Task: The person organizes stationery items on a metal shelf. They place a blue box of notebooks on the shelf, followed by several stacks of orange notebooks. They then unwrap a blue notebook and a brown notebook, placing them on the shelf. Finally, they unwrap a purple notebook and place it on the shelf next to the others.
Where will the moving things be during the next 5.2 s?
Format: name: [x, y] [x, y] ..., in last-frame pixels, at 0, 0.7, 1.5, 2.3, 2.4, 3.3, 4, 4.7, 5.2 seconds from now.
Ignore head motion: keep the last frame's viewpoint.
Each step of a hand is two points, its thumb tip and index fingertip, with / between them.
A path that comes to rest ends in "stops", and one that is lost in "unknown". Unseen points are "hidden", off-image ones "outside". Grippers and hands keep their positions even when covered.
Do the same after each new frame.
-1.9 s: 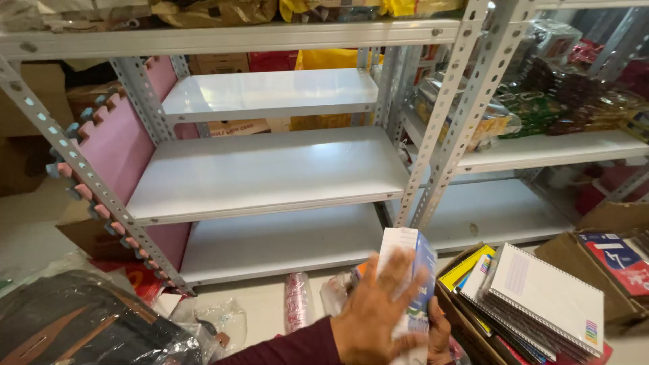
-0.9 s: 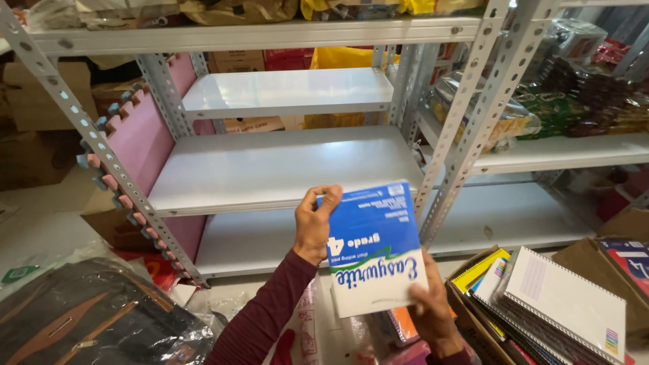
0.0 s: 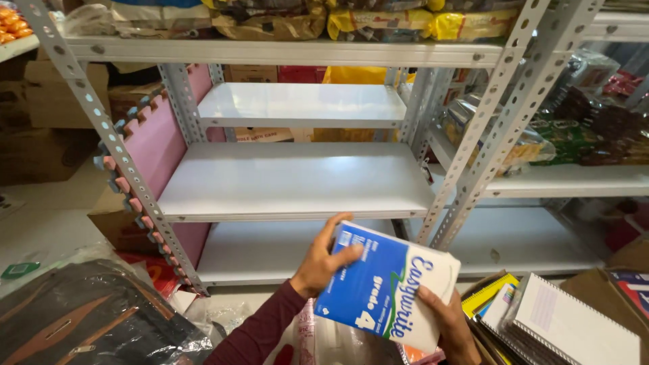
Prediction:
blue and white Easywrite pad stack: [385, 287] [389, 286] [357, 226] [365, 205] [367, 205] [391, 165] [396, 155] stops
left hand: [359, 248]/[352, 216] [366, 279]/[359, 238] [331, 212]/[334, 198] [354, 247]/[327, 202] [357, 244]/[329, 199] [381, 198]/[367, 159] [391, 183]/[375, 148] [390, 179]/[375, 145] [391, 177]/[370, 148]
right hand: [422, 292]/[414, 280] [440, 267]/[414, 256] [374, 254]/[392, 228] [387, 231]/[394, 209] [389, 230]/[401, 209] [403, 188]/[428, 172] [412, 175]/[435, 161] [409, 172]/[434, 157] [393, 187]/[415, 171]

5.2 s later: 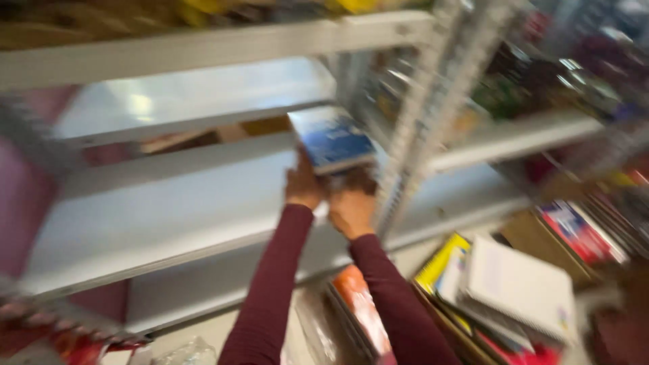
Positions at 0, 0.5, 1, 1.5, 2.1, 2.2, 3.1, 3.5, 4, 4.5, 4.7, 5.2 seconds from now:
wrapped orange spiral notebook pack with barcode: [360, 309] [360, 309] [360, 309] [364, 316] [348, 319] [341, 323] [321, 324] [325, 324] [347, 322] [351, 324] [361, 323] [372, 318]
left hand: [327, 177]/[296, 146] [322, 211]/[292, 188] [346, 308]/[330, 275] [355, 323]/[346, 319] [326, 312]/[337, 311] [316, 308]/[336, 305] [323, 291]/[339, 281] [317, 287]/[339, 278] [319, 280]/[348, 273] [318, 281]/[347, 275] [328, 280]/[327, 268] [350, 297]/[326, 248]
right hand: [331, 189]/[352, 166] [370, 262]/[373, 237] [388, 299]/[402, 300] [387, 308]/[408, 309] [360, 332]/[374, 309] [349, 344]/[369, 313] outside/[329, 319] [341, 350]/[359, 289] [342, 360]/[360, 287] [355, 338]/[364, 290] [362, 331]/[370, 297] [415, 306]/[393, 286]

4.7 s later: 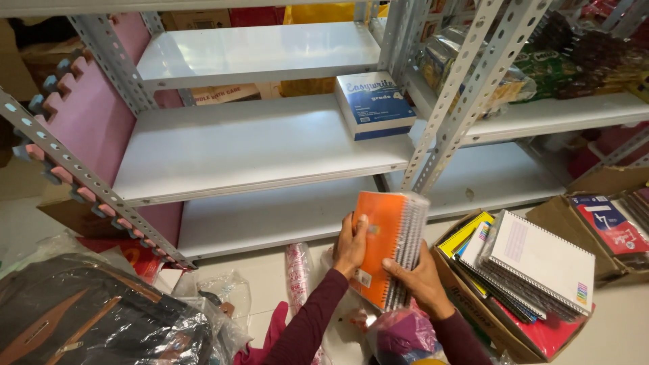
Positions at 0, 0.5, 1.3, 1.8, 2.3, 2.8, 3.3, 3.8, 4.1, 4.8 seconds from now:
wrapped orange spiral notebook pack with barcode: [388, 249] [400, 241] [289, 153] [268, 149] [256, 144] [229, 126] [195, 119] [156, 127] stops
left hand: [361, 218]/[360, 212] [382, 225]/[363, 188] [260, 140]/[252, 120] [240, 138]/[228, 128] [242, 184]/[220, 139] [213, 160]/[191, 124] [172, 155]/[150, 124] [137, 159]/[104, 136] [129, 157]/[97, 134] [129, 158]/[105, 134]
right hand: [388, 261]/[397, 238] [437, 248]/[419, 233] [304, 178]/[310, 152] [282, 184]/[290, 147] [274, 172]/[283, 140] [248, 154]/[259, 123] [219, 152]/[228, 120] [187, 161]/[192, 127] stops

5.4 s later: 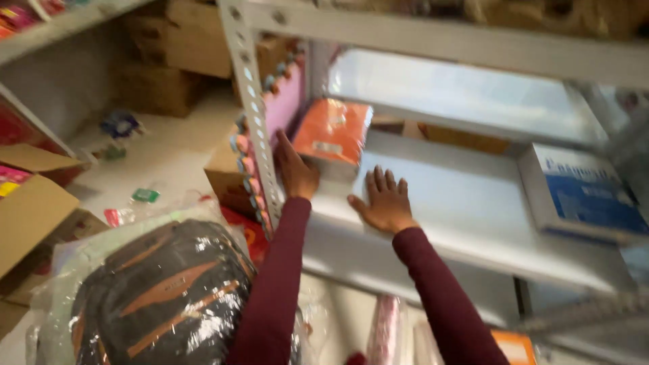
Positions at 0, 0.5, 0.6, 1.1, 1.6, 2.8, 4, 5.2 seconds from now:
wrapped orange spiral notebook pack with lined label: [513, 348] [513, 348] [513, 348] [513, 348] outside outside [510, 275] [497, 219]
left hand: [305, 163]/[277, 131] [316, 180]/[284, 150] [318, 186]/[288, 154] [445, 312]/[456, 286] outside [466, 344]/[508, 361] [437, 234]/[434, 226] [434, 244]/[442, 211]
right hand: [351, 198]/[371, 171] [449, 277]/[463, 239] [471, 301]/[479, 264] outside outside outside [518, 290]/[494, 274] [502, 262]/[520, 245]

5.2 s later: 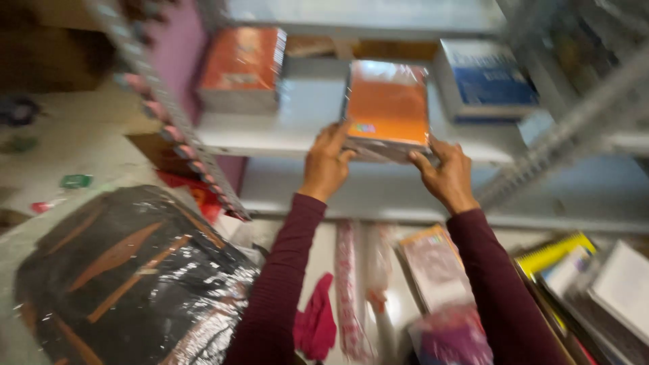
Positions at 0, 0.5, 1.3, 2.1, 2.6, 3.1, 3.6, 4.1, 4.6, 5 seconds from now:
wrapped orange spiral notebook pack with lined label: [387, 108] [330, 79] [317, 70] [321, 86] stops
clear plastic bag of multicolored notebooks: [436, 269] [436, 269] [436, 269] [436, 269] [432, 270] [417, 268] [370, 263] [362, 270] [360, 270] [363, 262]
thin blue notebook: hidden hidden hidden hidden hidden hidden [376, 258] [372, 272] [370, 269] [369, 257]
left hand: [352, 153]/[350, 118] [303, 121]/[297, 90] [292, 114]/[282, 83] [294, 126]/[282, 102] [297, 136]/[293, 124] [310, 151]/[305, 133] [387, 265]/[356, 225] [360, 262]/[336, 248] [346, 254]/[330, 243] [364, 300]/[370, 299]
right hand: [411, 154]/[425, 136] [357, 121]/[365, 105] [347, 111]/[360, 108] [453, 281]/[466, 275] [447, 292]/[456, 282] [432, 286]/[450, 276] [375, 311]/[371, 273] [393, 319]/[389, 300] [380, 295]/[381, 297] [379, 273]/[382, 282]

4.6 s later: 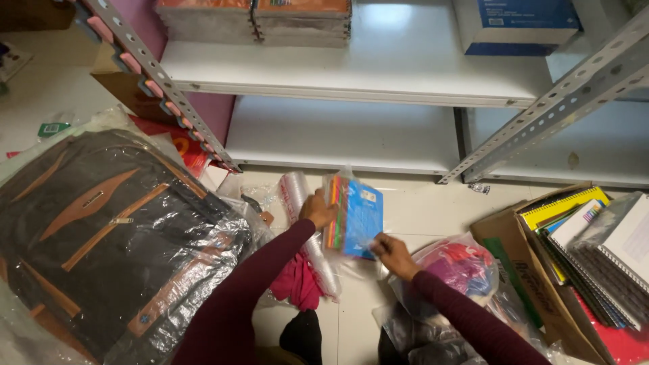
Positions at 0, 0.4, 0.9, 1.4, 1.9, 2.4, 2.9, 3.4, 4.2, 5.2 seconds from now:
clear plastic bag of multicolored notebooks: [350, 220] [352, 212] [354, 209] [354, 209] [367, 212] [377, 235] [380, 259] stops
thin blue notebook: [362, 220] [361, 208] [364, 204] [363, 208] [323, 240] [339, 190] [383, 190] [393, 180] [402, 198] [390, 192]
left hand: [338, 205]/[321, 194] [354, 251]/[360, 249] [332, 222]/[329, 215] [330, 225]/[325, 217] [305, 217]/[304, 212] [300, 171]/[300, 154] [362, 221]/[342, 166] [342, 192]/[352, 180] [381, 227]/[388, 200] [362, 196]/[370, 180]
right hand: [372, 246]/[372, 248] [371, 223]/[373, 233] [345, 213]/[347, 222] [333, 226]/[334, 233] [340, 238]/[343, 244] [350, 250]/[344, 240] [395, 198]/[390, 196] [424, 193]/[416, 188] [434, 187]/[417, 181] [454, 179]/[428, 185]

